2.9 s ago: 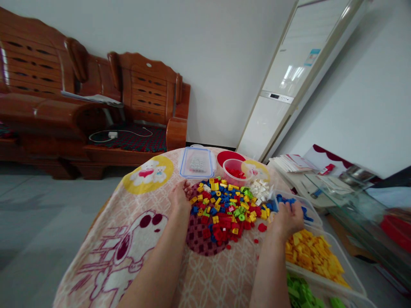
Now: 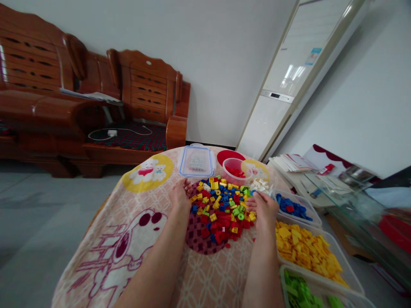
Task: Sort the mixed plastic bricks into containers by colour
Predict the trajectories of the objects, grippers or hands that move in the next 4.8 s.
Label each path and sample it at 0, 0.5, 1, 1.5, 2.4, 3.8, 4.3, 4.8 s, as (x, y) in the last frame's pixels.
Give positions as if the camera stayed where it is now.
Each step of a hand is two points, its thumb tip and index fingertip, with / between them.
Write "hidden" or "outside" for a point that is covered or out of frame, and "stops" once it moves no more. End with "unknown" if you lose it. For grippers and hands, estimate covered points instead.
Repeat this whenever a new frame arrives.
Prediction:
small white brick: hidden hidden hidden hidden hidden (231, 201) (231, 203) (257, 196)
right hand: (254, 192)/(254, 191) (271, 196)/(273, 192) (220, 210)/(220, 209) (227, 210)/(224, 211) (234, 211)/(234, 212) (227, 212)/(230, 209) (231, 206)/(230, 211) (263, 194)/(266, 194)

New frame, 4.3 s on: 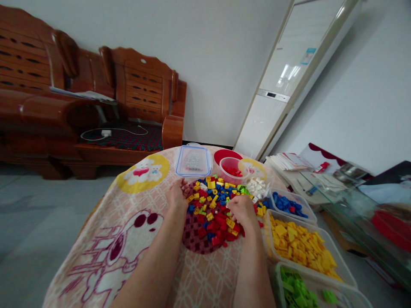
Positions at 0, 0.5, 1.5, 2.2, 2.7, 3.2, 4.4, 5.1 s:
small white brick: (228, 202) (254, 195) hidden hidden hidden hidden hidden hidden
right hand: (228, 205)/(227, 210) (259, 193)/(263, 192) (219, 214)/(216, 215) (249, 191)/(252, 192) (254, 189)/(258, 183) (215, 218)/(208, 217) (252, 190)/(253, 192) (221, 195)/(217, 194)

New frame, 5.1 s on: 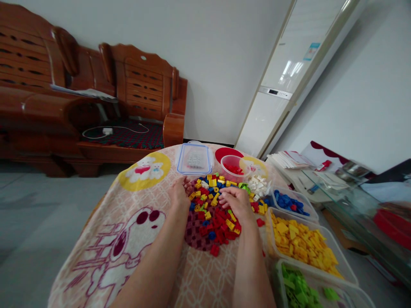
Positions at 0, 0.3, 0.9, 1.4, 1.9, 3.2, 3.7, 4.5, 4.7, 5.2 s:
small white brick: hidden hidden hidden hidden hidden hidden (206, 199) (259, 186) hidden hidden
right hand: (222, 193)/(218, 192) (207, 200)/(201, 193) (205, 211)/(202, 208) (209, 209)/(205, 205) (224, 205)/(222, 201) (212, 198)/(209, 200) (206, 204)/(204, 206) (263, 186)/(268, 183) (254, 186)/(255, 184) (240, 204)/(241, 210)

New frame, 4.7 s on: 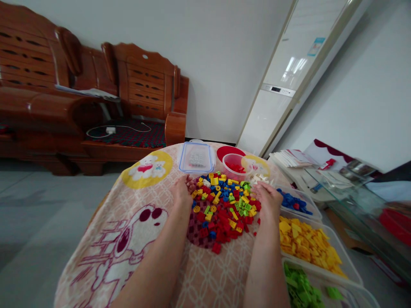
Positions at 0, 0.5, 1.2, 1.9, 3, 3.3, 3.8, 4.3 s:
pile of mixed plastic bricks: (223, 209) (223, 209) (222, 208) (221, 208) (217, 207) (223, 202) (222, 196) (230, 199)
right hand: (256, 184)/(258, 182) (242, 202)/(243, 208) (252, 196)/(251, 204) (245, 197)/(244, 202) (226, 198)/(222, 202) (192, 248)/(182, 243) (215, 222)/(206, 215) (245, 256)/(245, 237)

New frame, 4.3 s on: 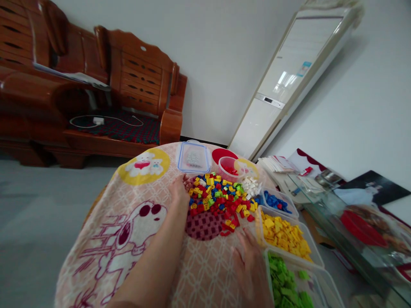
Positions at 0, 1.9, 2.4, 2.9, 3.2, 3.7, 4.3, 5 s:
small red brick: hidden hidden hidden hidden (219, 200) (225, 176) hidden hidden
left hand: (185, 175)/(185, 175) (188, 176)/(187, 177) (188, 175)/(188, 176) (210, 176)/(209, 179) (219, 205)/(219, 201) (227, 177)/(226, 176) (199, 203)/(201, 193) (216, 186)/(216, 185)

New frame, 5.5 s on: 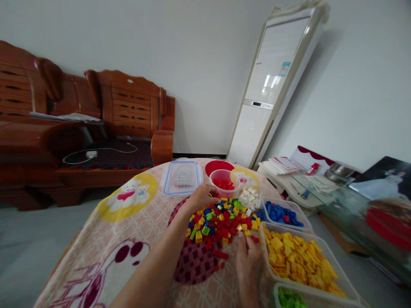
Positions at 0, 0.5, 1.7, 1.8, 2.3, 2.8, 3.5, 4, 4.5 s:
small red brick: (216, 195) (218, 184) hidden hidden hidden hidden hidden hidden hidden
small red brick: hidden hidden hidden hidden (223, 201) (219, 185) hidden hidden hidden
small red brick: hidden hidden hidden hidden hidden hidden hidden (232, 222) (218, 186)
left hand: (220, 201)/(221, 199) (219, 189)/(220, 180) (217, 202)/(220, 201) (219, 208)/(220, 205) (223, 205)/(226, 202) (220, 190)/(222, 181) (228, 233)/(231, 225) (229, 225)/(235, 226) (218, 189)/(220, 184)

